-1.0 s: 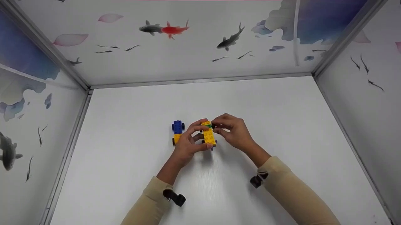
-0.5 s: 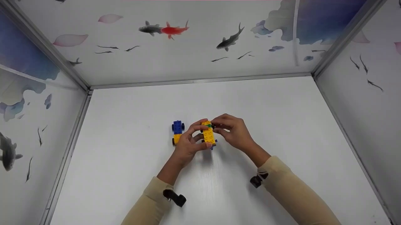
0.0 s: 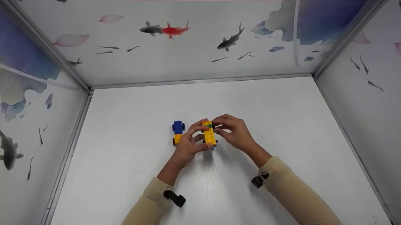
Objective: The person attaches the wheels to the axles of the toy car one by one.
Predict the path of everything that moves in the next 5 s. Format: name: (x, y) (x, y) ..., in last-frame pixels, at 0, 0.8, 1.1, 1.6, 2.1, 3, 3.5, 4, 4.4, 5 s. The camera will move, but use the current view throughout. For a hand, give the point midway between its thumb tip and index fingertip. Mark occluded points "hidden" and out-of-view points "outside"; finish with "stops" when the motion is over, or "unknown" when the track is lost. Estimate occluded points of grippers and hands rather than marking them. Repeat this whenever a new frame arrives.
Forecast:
small black toy wheel: hidden (225, 125) (225, 125) (224, 127) (226, 130) (226, 125) (224, 126) (223, 129) (222, 130) (218, 133)
right hand: (215, 127) (227, 127) (228, 129) (227, 130) (228, 133) (228, 127) (226, 129) (224, 131) (222, 133) (219, 136)

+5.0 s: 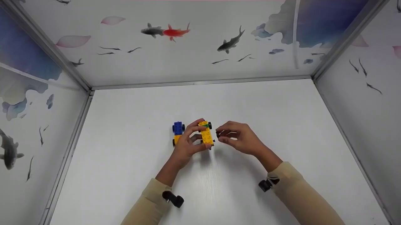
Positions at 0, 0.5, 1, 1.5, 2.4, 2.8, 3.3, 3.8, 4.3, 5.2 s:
small black toy wheel: (218, 134) (216, 140) (214, 140) (215, 139) (214, 140) (215, 140) stops
right hand: (219, 137) (218, 140) (217, 142) (217, 141) (215, 142) (216, 142) (215, 143) (211, 137) (208, 139) (213, 136)

